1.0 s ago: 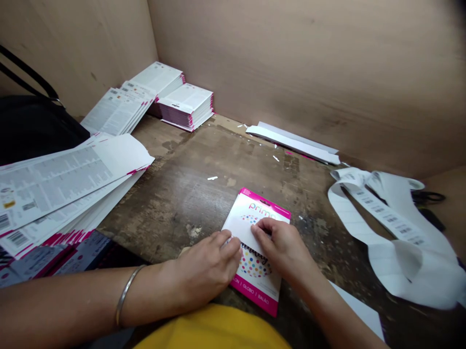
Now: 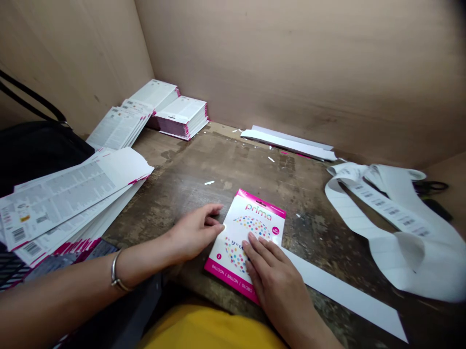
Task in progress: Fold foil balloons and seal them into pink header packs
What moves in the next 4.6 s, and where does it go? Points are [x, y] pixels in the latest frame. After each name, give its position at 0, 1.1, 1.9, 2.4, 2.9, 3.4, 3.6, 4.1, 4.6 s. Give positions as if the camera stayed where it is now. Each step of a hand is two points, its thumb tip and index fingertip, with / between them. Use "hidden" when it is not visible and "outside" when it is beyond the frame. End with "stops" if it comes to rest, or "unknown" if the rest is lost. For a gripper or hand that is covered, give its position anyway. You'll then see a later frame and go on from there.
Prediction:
bundle of pink birthday balloon packs: [246, 242] [256, 246] [282, 240] [262, 245] [260, 250] [259, 247] [259, 249] [261, 239] [261, 239]
white paper band: [309, 274] [289, 236] [278, 235] [260, 241] [258, 242] [257, 239] [257, 242] [256, 241] [262, 242]
left hand: [227, 227]/[227, 211] [254, 239]/[241, 211] [238, 225]/[269, 247] [229, 218]/[229, 225] [239, 236]/[242, 239] [239, 230]/[240, 233] [238, 237]/[240, 238] [240, 235]/[242, 235] [242, 234]/[241, 233]
right hand: [251, 260]/[243, 242] [281, 261]/[292, 232] [305, 249]/[286, 230] [281, 246]/[270, 234] [272, 247]/[265, 235] [271, 244]/[263, 235] [276, 252]/[276, 241] [233, 280]/[239, 239] [253, 291]/[243, 249]

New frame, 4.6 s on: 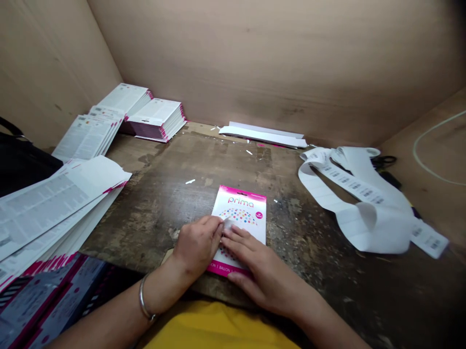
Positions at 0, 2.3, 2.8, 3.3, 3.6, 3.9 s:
barcode sticker: hidden hidden [299, 237] [236, 228] stops

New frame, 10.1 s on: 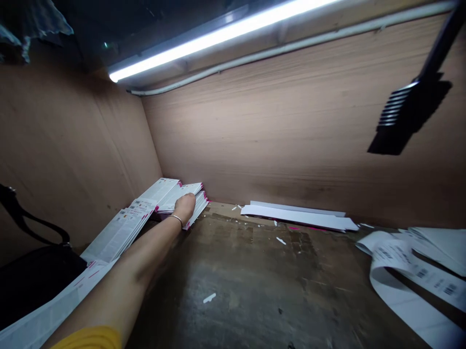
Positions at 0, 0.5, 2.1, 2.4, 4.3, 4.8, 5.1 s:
bundle of pink birthday balloon packs: [186, 196] [280, 338] outside outside outside stops
white paper band: hidden hidden hidden hidden [301, 224] [290, 214] [296, 225]
left hand: [197, 204]/[193, 199] outside outside outside [267, 216]/[265, 214] [267, 216]/[264, 212] [273, 224]/[270, 220]

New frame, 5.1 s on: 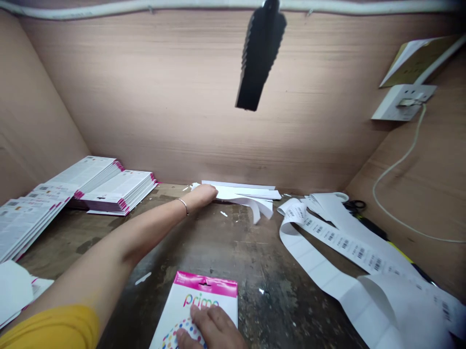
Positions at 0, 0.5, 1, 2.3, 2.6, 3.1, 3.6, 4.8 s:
white paper band: [237, 199] [234, 217] hidden [217, 222] [210, 226] [213, 225] [208, 231] [275, 242]
long white paper strip: hidden [236, 218] hidden [219, 222] [214, 231] [217, 231] [214, 231] [231, 248]
left hand: [218, 200]/[216, 197] [214, 225]/[216, 219] unknown

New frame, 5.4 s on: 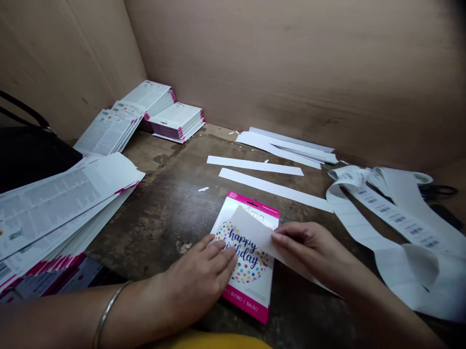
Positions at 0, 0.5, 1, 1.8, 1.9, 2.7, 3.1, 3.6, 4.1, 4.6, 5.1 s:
bundle of pink birthday balloon packs: [241, 251] [241, 251] [241, 251] [241, 251] [241, 251] [247, 252] [247, 250] [250, 256] [262, 262] [267, 261] [257, 260]
white paper band: [285, 252] [276, 263] [272, 262] [307, 285] [308, 283] [304, 267] [301, 254] [255, 259] [261, 259] [263, 250] [256, 250]
left hand: [227, 277]/[238, 264] [228, 279]/[237, 262] [220, 270]/[233, 247] [227, 222]/[223, 214] [239, 231]/[231, 232] [243, 236]/[235, 218] [245, 239]/[232, 220] [238, 245]/[231, 219] [224, 229]/[240, 235] [229, 232]/[233, 232] [224, 236]/[231, 240]
right hand: [275, 233]/[275, 246] [253, 235]/[262, 253] [250, 238]/[260, 255] [244, 269]/[237, 250] [244, 272]/[237, 252] [300, 255]/[299, 247] [252, 282]/[254, 252] [281, 263]/[276, 239] [290, 263]/[272, 243] [288, 262]/[271, 248] [271, 252]/[264, 245]

